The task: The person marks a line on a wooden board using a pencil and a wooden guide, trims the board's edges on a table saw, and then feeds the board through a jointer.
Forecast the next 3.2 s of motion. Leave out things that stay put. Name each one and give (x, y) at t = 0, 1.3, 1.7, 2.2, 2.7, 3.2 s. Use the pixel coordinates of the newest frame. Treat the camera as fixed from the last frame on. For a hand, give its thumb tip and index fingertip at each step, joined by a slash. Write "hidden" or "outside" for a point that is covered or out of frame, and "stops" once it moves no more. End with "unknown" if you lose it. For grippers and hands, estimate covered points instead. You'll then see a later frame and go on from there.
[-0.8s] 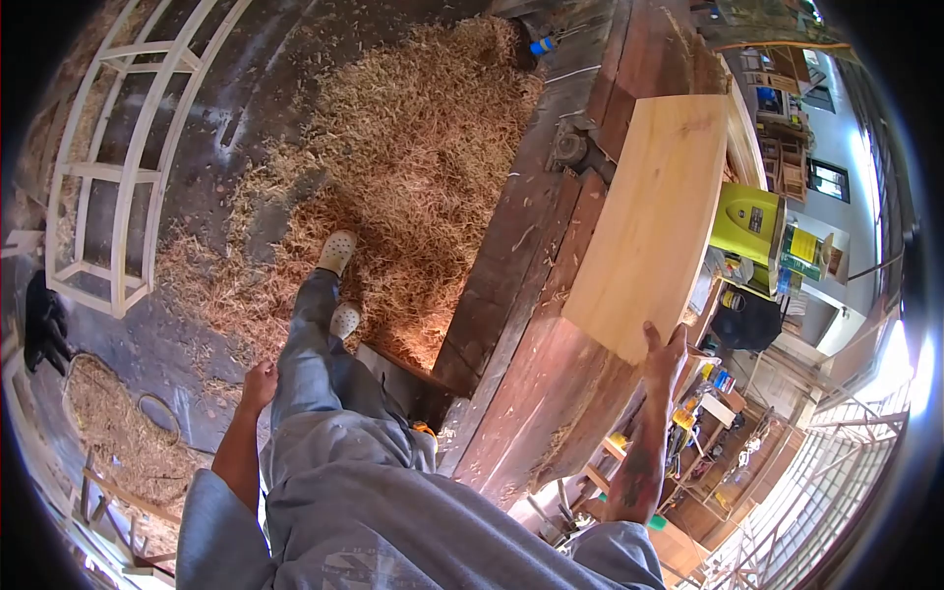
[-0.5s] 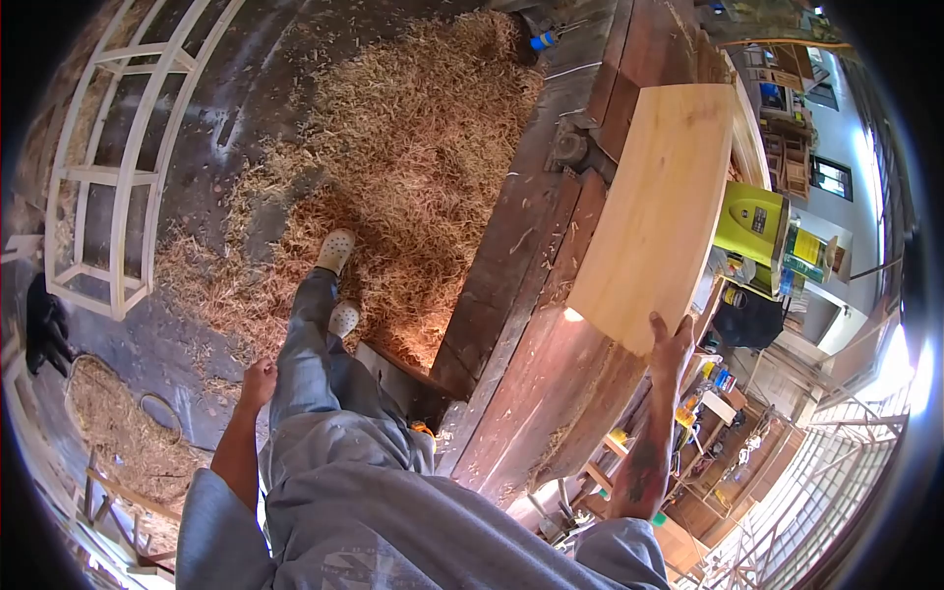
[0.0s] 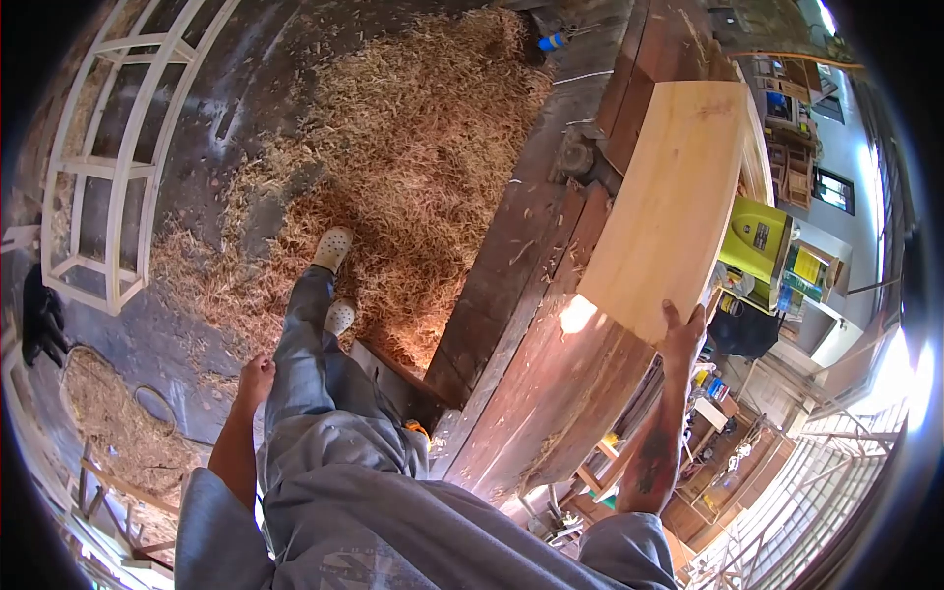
wide light wooden board: (671, 206) (687, 149) (691, 130) (698, 97) (611, 270) (515, 552)
left hand: (271, 362)/(268, 360) (268, 350)/(271, 338) (262, 341)/(267, 331) (262, 329)/(265, 327) (481, 281)/(498, 264) (514, 534)/(520, 530)
right hand: (667, 300)/(681, 300) (699, 227)/(711, 230) (707, 198)/(718, 204) (716, 151)/(725, 156) (639, 431)/(628, 417) (505, 589)/(492, 575)

